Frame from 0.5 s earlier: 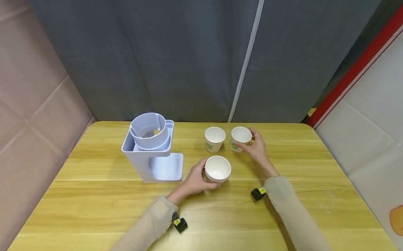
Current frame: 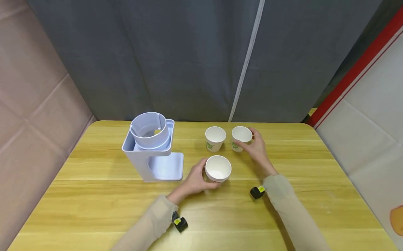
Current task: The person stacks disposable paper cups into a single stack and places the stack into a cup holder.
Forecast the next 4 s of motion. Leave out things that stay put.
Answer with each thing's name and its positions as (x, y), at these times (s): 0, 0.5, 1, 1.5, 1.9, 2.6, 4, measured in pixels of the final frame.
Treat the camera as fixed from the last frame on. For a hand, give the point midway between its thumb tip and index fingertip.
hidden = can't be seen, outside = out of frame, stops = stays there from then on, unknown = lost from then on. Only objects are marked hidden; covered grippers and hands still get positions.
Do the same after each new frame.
white paper cup with green logo: (241, 138) (241, 138) (241, 138) (241, 139) (243, 141) (243, 143) (227, 151)
right hand: (243, 135) (243, 135) (242, 135) (243, 136) (245, 137) (245, 140) (228, 149)

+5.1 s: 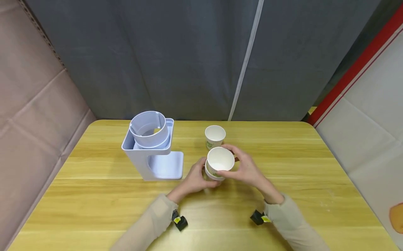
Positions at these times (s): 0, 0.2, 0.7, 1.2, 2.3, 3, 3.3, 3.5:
right hand: (219, 161) (218, 162) (216, 166) (217, 165) (227, 139) (224, 136) stops

